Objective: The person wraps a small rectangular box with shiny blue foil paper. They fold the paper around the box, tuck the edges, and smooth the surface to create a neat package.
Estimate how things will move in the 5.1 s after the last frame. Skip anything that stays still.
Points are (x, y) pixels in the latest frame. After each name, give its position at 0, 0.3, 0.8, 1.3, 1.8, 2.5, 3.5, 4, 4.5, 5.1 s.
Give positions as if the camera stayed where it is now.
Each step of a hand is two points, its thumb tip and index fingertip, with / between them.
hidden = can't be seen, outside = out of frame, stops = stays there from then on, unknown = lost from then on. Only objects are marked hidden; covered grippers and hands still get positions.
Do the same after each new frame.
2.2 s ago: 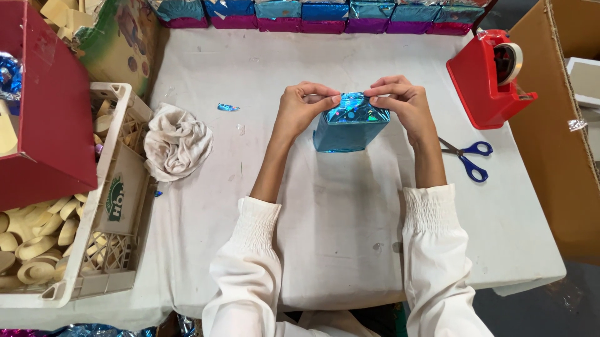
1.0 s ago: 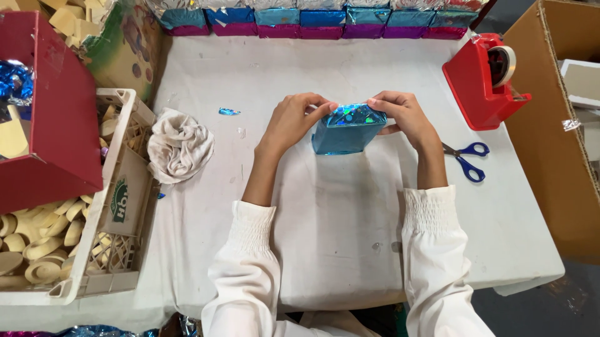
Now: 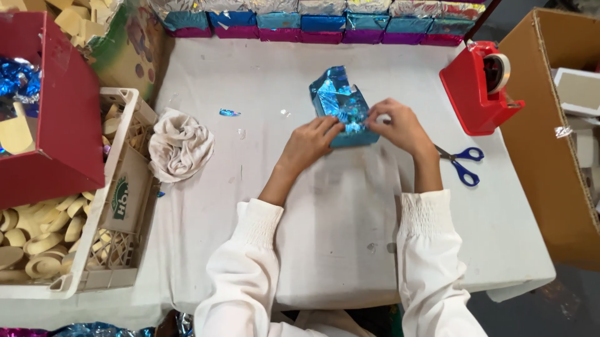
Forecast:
box wrapped in shiny blue foil: (342, 110) (338, 105) (342, 105) (343, 104) (340, 102) (341, 103) (350, 91) (353, 105) (352, 115) (352, 117)
left hand: (331, 145)/(341, 123) (332, 153)/(335, 131) (342, 124)/(335, 114) (341, 125)/(338, 123) (337, 124)/(335, 124) (343, 130)/(316, 88) (333, 89)/(304, 70) (346, 113)/(333, 79) (343, 105)/(334, 87) (338, 97)/(331, 75)
right hand: (369, 125)/(371, 122) (359, 134)/(361, 131) (355, 128)/(366, 123) (354, 129)/(366, 124) (353, 128)/(365, 122) (354, 128)/(365, 122) (379, 116)/(386, 99) (367, 124)/(394, 90) (379, 129)/(375, 109) (377, 121)/(377, 90)

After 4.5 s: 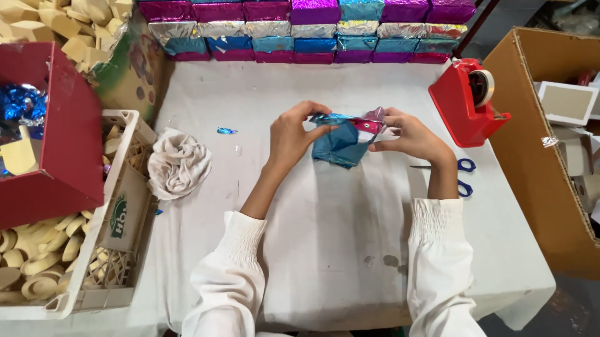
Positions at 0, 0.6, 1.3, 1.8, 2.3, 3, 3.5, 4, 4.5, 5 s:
left hand: (335, 128)/(326, 112) (327, 122)/(320, 102) (333, 103)/(320, 105) (336, 124)/(324, 118) (348, 129)/(341, 115) (342, 113)/(324, 77) (340, 122)/(330, 98) (332, 139)/(329, 123) (349, 134)/(342, 125) (341, 120)/(331, 97)
right hand: (372, 150)/(367, 131) (369, 143)/(369, 113) (374, 139)/(385, 109) (373, 141)/(393, 111) (374, 139)/(371, 116) (374, 139)/(372, 122) (367, 136)/(369, 120) (369, 142)/(364, 117) (371, 127)/(370, 122) (369, 124)/(371, 121)

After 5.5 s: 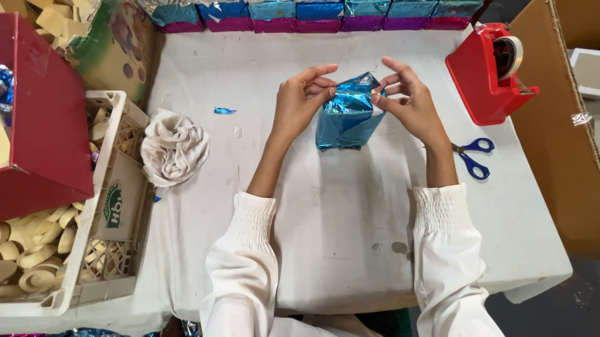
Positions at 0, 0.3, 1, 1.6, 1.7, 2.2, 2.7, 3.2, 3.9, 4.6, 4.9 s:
left hand: (333, 90)/(333, 66) (343, 95)/(339, 69) (339, 93)/(345, 85) (356, 95)/(349, 78) (357, 98)/(352, 77) (354, 103)/(356, 93) (353, 89)/(353, 80) (353, 97)/(330, 45) (345, 104)/(342, 97) (338, 96)/(345, 82) (341, 96)/(346, 75)
right hand: (374, 99)/(385, 61) (374, 101)/(377, 69) (372, 101)/(387, 74) (377, 113)/(378, 88) (379, 109)/(379, 86) (382, 99)/(372, 90) (378, 98)/(387, 78) (370, 103)/(377, 78) (371, 101)/(380, 77) (373, 99)/(379, 86) (377, 104)/(374, 91)

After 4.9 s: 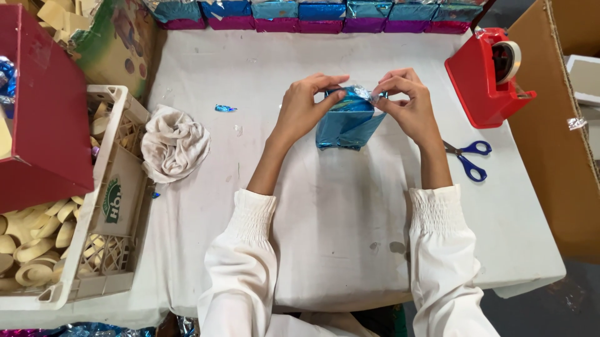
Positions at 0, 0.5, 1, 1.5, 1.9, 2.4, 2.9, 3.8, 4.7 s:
box wrapped in shiny blue foil: (350, 117) (349, 117) (346, 115) (347, 112) (350, 113) (354, 110) (357, 111) (360, 108) (349, 85)
left hand: (342, 96)/(347, 75) (346, 112)/(350, 96) (342, 102)/(346, 95) (343, 100)/(350, 86) (344, 105)/(352, 90) (360, 89)/(350, 93) (368, 97)/(348, 94) (357, 110)/(351, 88) (346, 106)/(348, 62)
right hand: (377, 105)/(375, 92) (379, 101)/(372, 90) (370, 109)/(365, 94) (373, 100)/(368, 88) (375, 101)/(370, 90) (376, 101)/(372, 88) (375, 99)/(374, 90) (377, 98)/(375, 87) (441, 70)/(408, 60)

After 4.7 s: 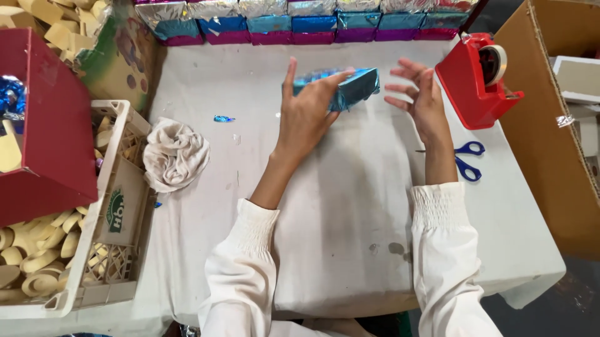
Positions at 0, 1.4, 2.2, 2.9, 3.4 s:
box wrapped in shiny blue foil: (341, 89) (350, 78) (349, 103) (313, 55) (333, 55)
left hand: (340, 109)/(339, 66) (323, 80)/(314, 54) (323, 109)/(304, 59) (279, 75)/(261, 70) (299, 79)/(280, 78)
right hand: (431, 71)/(400, 63) (400, 84)/(403, 63) (390, 90)/(392, 73) (391, 85)/(379, 82) (350, 102)/(352, 92)

